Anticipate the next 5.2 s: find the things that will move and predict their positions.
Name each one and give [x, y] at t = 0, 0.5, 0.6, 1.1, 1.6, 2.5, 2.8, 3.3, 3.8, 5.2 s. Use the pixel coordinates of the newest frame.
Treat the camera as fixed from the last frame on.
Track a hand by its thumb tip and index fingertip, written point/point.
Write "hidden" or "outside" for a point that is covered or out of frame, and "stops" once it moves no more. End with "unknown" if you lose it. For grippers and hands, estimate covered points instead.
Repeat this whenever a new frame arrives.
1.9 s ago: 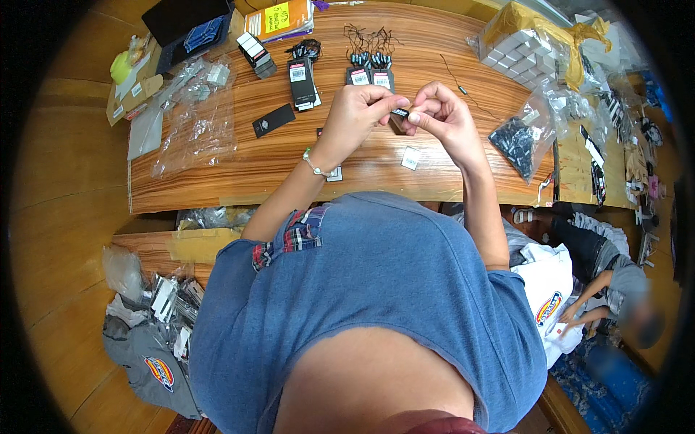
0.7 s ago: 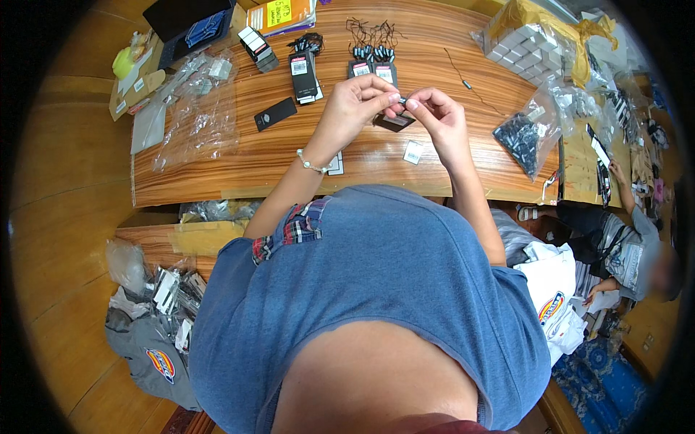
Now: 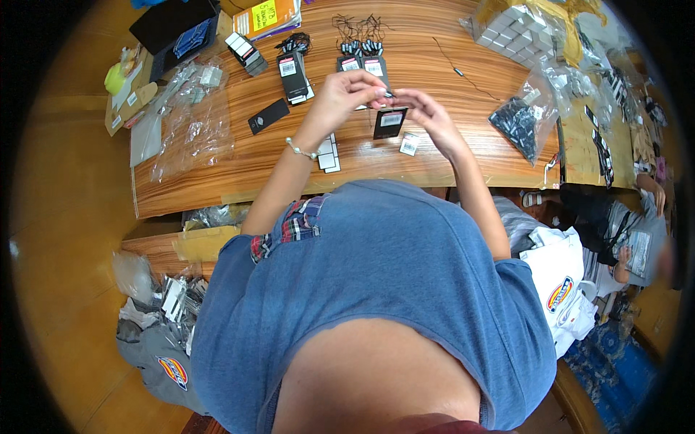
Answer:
black and white hang tag set with string: [390, 122] [395, 106] [393, 112] [390, 113] [390, 114] [393, 123] [380, 132] [364, 139] [349, 139] [375, 81]
left hand: [382, 90]/[384, 90] [369, 125]/[369, 122] [370, 136]/[372, 131] [372, 147]/[371, 144] [373, 145]/[372, 145] [383, 119]/[382, 113] [390, 112]/[380, 95] [379, 122]/[379, 110] [365, 119]/[368, 108] [324, 138]/[317, 120]
right hand: [400, 116]/[395, 94] [400, 119]/[389, 109] [400, 124]/[385, 115] [396, 128]/[383, 117] [396, 128]/[383, 116] [382, 131]/[373, 117] [405, 92]/[383, 92] [398, 92]/[387, 93] [396, 77]/[387, 81] [378, 47]/[377, 42]

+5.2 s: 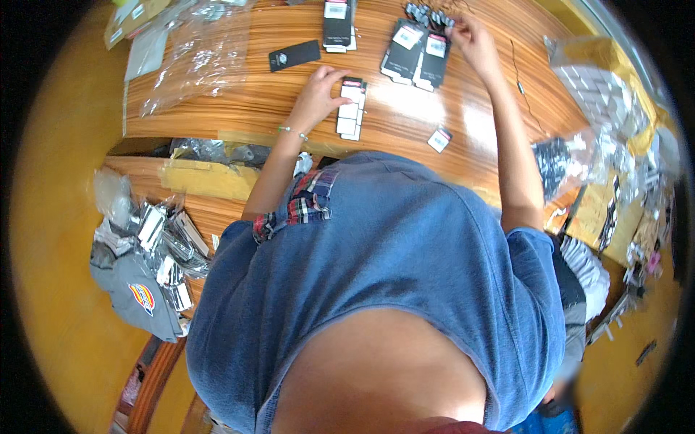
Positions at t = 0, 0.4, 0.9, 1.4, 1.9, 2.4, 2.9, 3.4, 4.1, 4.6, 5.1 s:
black card tag: [294, 55] [294, 55] [280, 60] [431, 134] [449, 149] [439, 146] [420, 134] [414, 134] [418, 147] [466, 176] [472, 186]
small white barcode tag: [440, 139] [440, 142] [438, 141] [441, 130] [457, 144] [445, 140] [425, 127] [420, 127] [424, 142] [475, 172] [480, 184]
black string with plastic fastener: hidden hidden hidden hidden hidden hidden hidden [587, 181] [593, 178] [617, 201] [618, 189]
clear plastic bag of black fasteners: [559, 163] [559, 163] [559, 163] [559, 163] [558, 163] [548, 159] [555, 167] [565, 183] [576, 201] stops
left hand: [352, 98]/[350, 75] [333, 77]/[324, 51] [285, 72]/[280, 67] [421, 136]/[426, 124] [451, 133]/[458, 118] [438, 131]/[440, 115] [419, 118]/[422, 103] [413, 117]/[419, 103] [417, 132]/[421, 119] [468, 156]/[469, 150] [476, 166]/[479, 158]
right hand: [453, 26]/[453, 19] [438, 143]/[451, 130] [439, 139]/[448, 122] [445, 122]/[451, 107] [606, 166]/[606, 161] [574, 163]/[571, 166] [577, 165]/[578, 167] [595, 175]/[595, 175] [607, 179]/[607, 181] [641, 214]/[643, 212] [641, 209]/[644, 208]

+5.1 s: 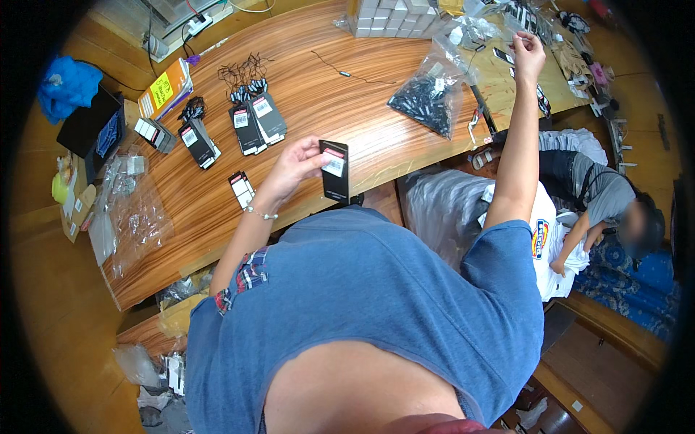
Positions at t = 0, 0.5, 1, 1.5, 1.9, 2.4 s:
black card tag: [336, 170] [345, 160] [302, 120] [275, 124] [282, 125] [284, 128]
small white barcode tag: [333, 163] [341, 150] [306, 134] [265, 117] [272, 116] [281, 121]
black string with plastic fastener: [481, 48] [457, 36] [319, 121] [300, 114] [303, 113] [301, 119]
left hand: [329, 155]/[330, 148] [335, 141]/[341, 134] [280, 111]/[286, 99] [247, 118]/[255, 106] [258, 118]/[266, 107] [274, 121]/[272, 110]
right hand: [510, 34]/[512, 31] [500, 22]/[496, 17] [379, 105]/[376, 97] [374, 119]/[370, 114] [393, 111]/[386, 97] [362, 89]/[354, 92]

